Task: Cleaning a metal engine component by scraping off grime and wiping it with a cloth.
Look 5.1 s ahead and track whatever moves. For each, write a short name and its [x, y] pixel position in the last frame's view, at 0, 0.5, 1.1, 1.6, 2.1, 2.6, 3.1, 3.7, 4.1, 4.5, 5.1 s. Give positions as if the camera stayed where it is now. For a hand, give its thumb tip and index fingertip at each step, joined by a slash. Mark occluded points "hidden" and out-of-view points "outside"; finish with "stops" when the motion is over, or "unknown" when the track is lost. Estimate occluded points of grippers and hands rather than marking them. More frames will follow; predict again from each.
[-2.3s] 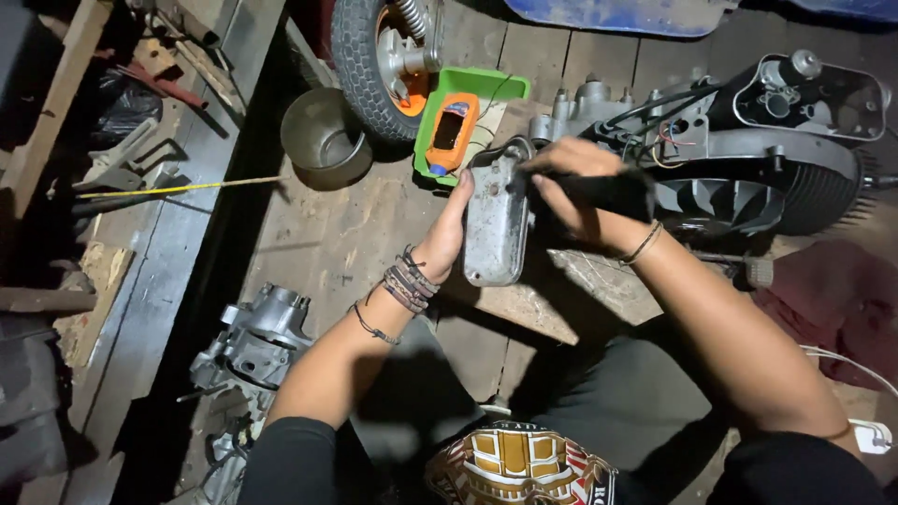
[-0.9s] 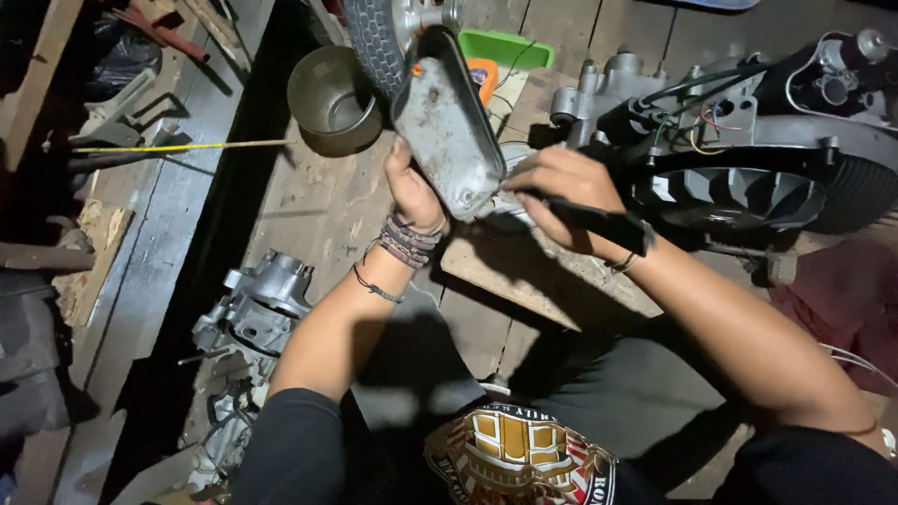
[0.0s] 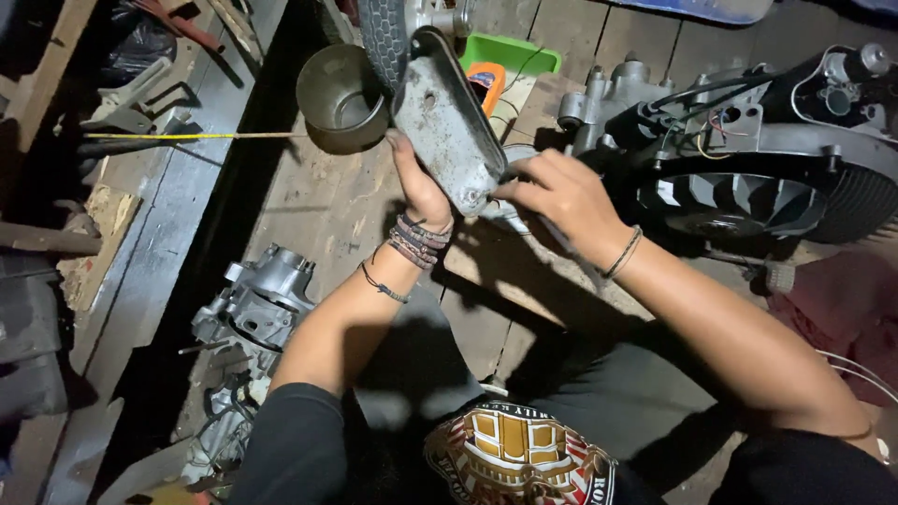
silver metal engine cover: [446, 123] [448, 122] [464, 122] [450, 120] [441, 126] [436, 118] [444, 123] [452, 129] [452, 129] [452, 125] [468, 135]
black wire brush: [558, 236] [549, 236] [550, 235] [575, 232] [573, 228] [555, 232] [546, 233] [543, 236] [544, 226] [539, 238] [545, 227]
left hand: [392, 133]/[421, 92] [393, 134]/[431, 88] [430, 136]/[435, 89] [412, 154]/[443, 111] [424, 178]/[423, 131] [408, 149]/[409, 113] [406, 148]/[427, 106] [410, 134]/[410, 103] [417, 126]/[416, 94] [401, 123]/[412, 91] [407, 114]/[453, 90]
right hand: [510, 215]/[500, 192] [508, 200]/[492, 192] [506, 210]/[495, 191] [515, 200]/[502, 183] [511, 194]/[501, 175] [505, 197]/[490, 193] [506, 199]/[489, 191] [495, 200]/[487, 193] [501, 201]/[491, 188] [500, 211]/[486, 196] [503, 192]/[492, 179]

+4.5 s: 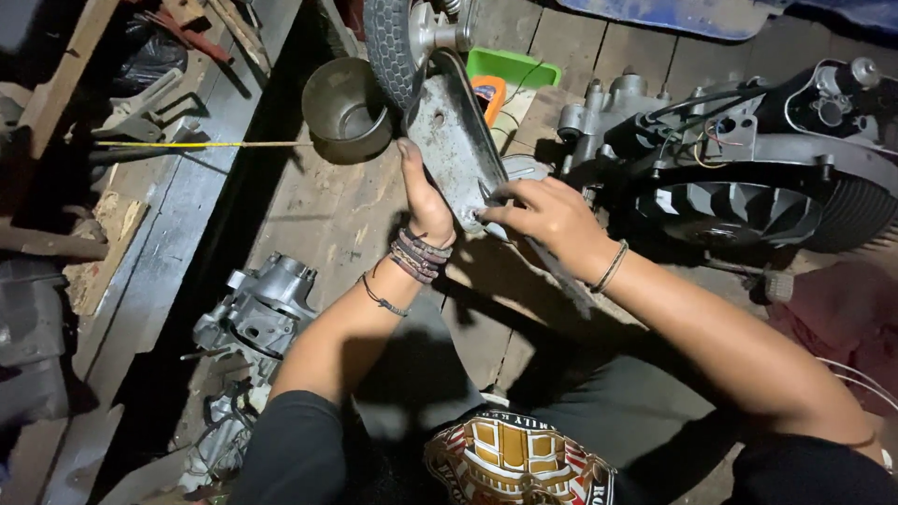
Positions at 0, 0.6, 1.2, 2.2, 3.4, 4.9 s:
silver metal engine cover: [455, 140] [470, 150] [463, 146] [469, 143] [448, 144] [448, 126]
black wire brush: [539, 251] [545, 240] [552, 250] [549, 248] [556, 245] [583, 224]
left hand: [405, 138]/[416, 107] [410, 129]/[456, 107] [408, 132]/[454, 112] [421, 117]/[449, 98] [409, 186]/[430, 133] [400, 154]/[430, 110]
right hand: [501, 225]/[488, 209] [504, 206]/[493, 193] [503, 218]/[497, 212] [508, 221]/[495, 207] [509, 219]/[497, 201] [514, 199]/[503, 199]

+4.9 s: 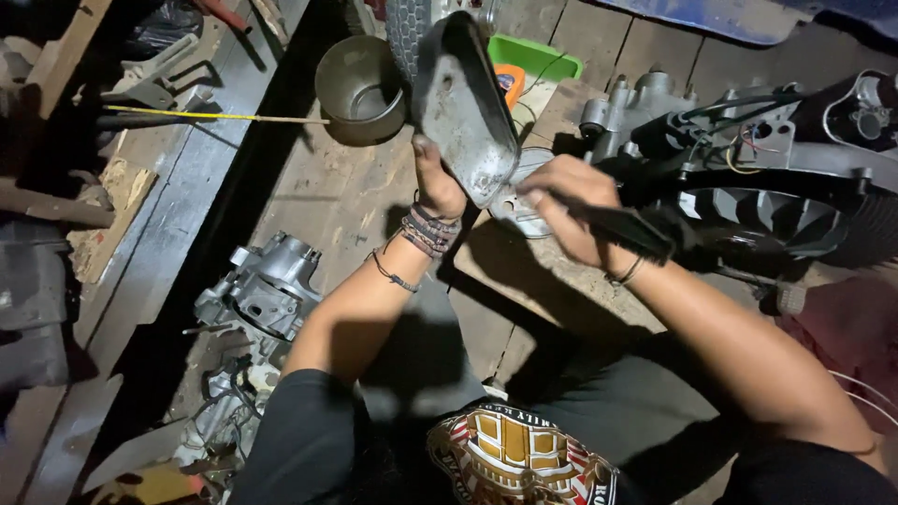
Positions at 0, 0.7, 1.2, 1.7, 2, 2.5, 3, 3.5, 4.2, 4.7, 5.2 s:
silver metal engine cover: [464, 112] [485, 128] [519, 180] [523, 185] [521, 186] [523, 181] [525, 180] [518, 196] [494, 136] [491, 143] [468, 138]
black wire brush: [599, 220] [594, 213] [624, 179] [634, 168] [630, 174] [617, 189] [621, 176] [632, 178] [657, 183] [627, 196] [618, 218]
left hand: [414, 139]/[447, 95] [443, 110]/[465, 90] [499, 123]/[532, 137] [505, 133]/[536, 152] [509, 131]/[538, 151] [507, 124]/[533, 135] [503, 119]/[531, 130] [507, 130]/[540, 152] [501, 172]/[504, 178] [506, 186]/[508, 156] [479, 179]/[478, 169]
right hand: [530, 191]/[518, 190] [534, 200]/[529, 203] [571, 157]/[560, 157] [572, 159]/[565, 159] [569, 166]/[562, 166] [563, 165]/[558, 168] [568, 145]/[572, 148] [593, 137]/[584, 115] [563, 160]/[566, 154] [567, 176]/[569, 167] [546, 195]/[558, 191]

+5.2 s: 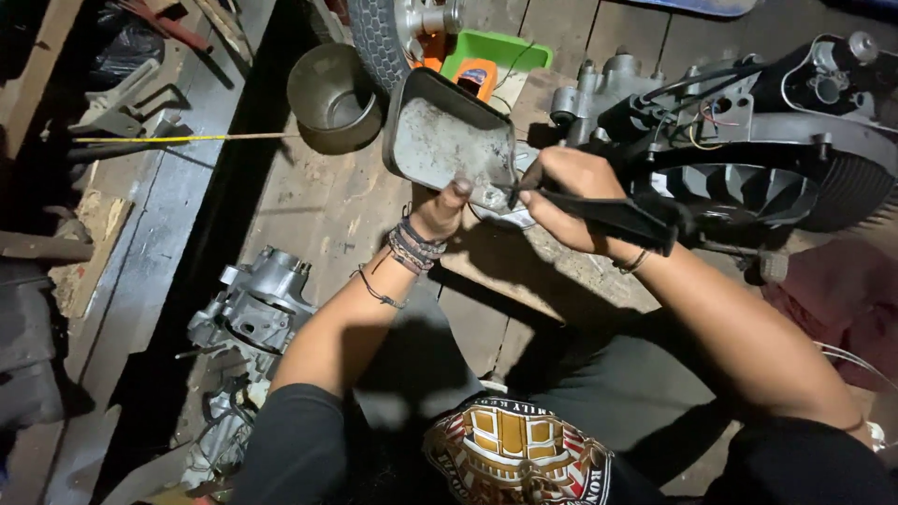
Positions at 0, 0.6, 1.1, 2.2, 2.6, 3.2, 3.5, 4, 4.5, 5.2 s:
silver metal engine cover: [450, 140] [441, 153] [443, 144] [509, 193] stops
black wire brush: [596, 212] [592, 227] [570, 250] [620, 184] [627, 162] [614, 173] [605, 176] [613, 179] [616, 177] [599, 183]
left hand: [465, 180]/[463, 170] [463, 204]/[479, 168] [455, 191]/[441, 145] [501, 164]/[515, 168] [517, 157]/[522, 164] [510, 149]/[515, 162] [497, 148]/[513, 166] [487, 145]/[515, 160] [488, 143]/[516, 161] [485, 137]/[520, 163]
right hand: [524, 193]/[535, 189] [515, 206]/[522, 208] [510, 213]/[513, 210] [553, 157]/[555, 155] [562, 146]/[561, 143] [556, 151]/[551, 142] [549, 153]/[542, 143] [551, 151]/[544, 142] [555, 147]/[548, 139] [547, 158]/[540, 151]

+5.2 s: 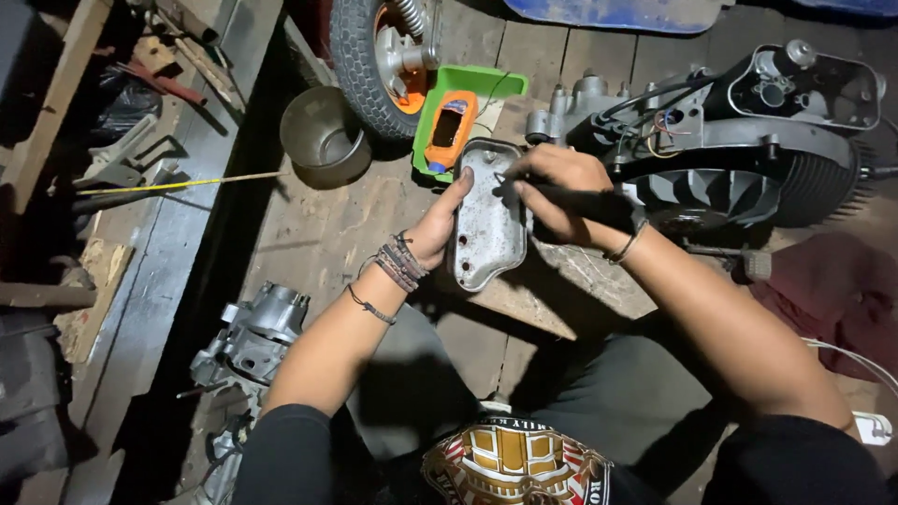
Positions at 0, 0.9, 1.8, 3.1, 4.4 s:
silver metal engine cover: [488, 215] [455, 173] [445, 166] [468, 205] [465, 200]
black wire brush: [575, 201] [575, 219] [519, 165] [520, 172] [510, 240]
left hand: [467, 164]/[503, 186] [446, 190]/[463, 166] [434, 155]/[447, 141] [459, 146]/[475, 151] [446, 157]/[466, 154]
right hand: [524, 180]/[518, 174] [518, 211]/[510, 209] [531, 196]/[528, 178] [550, 200]/[547, 188] [540, 237]/[526, 230]

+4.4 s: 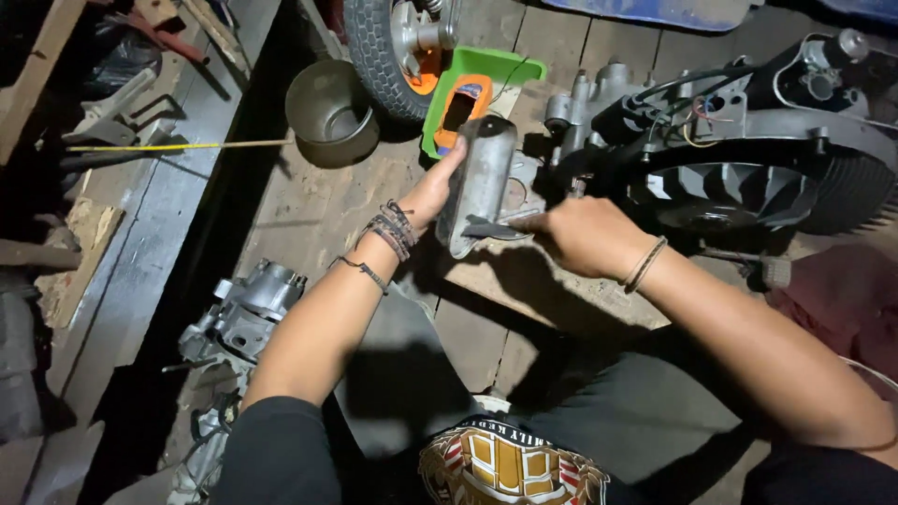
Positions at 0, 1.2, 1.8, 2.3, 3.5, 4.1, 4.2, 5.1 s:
silver metal engine cover: [477, 187] [473, 179] [466, 179] [472, 184] [464, 200] [467, 202] [465, 203] [485, 150]
black wire brush: [522, 230] [534, 170] [512, 219] [534, 152] [533, 186] [534, 178] [537, 186] [533, 167]
left hand: [460, 139]/[480, 137] [462, 139]/[483, 144] [455, 134]/[475, 140] [458, 140]/[478, 138] [466, 156]/[481, 174] [464, 160]/[480, 176] [464, 158]/[479, 176] [486, 115]/[480, 90]
right hand: [554, 228]/[539, 220] [565, 184]/[532, 170] [545, 211]/[517, 205] [569, 173]/[533, 153] [566, 181]/[537, 170] [570, 179]/[540, 164] [571, 183]/[542, 170] [549, 189]/[539, 175]

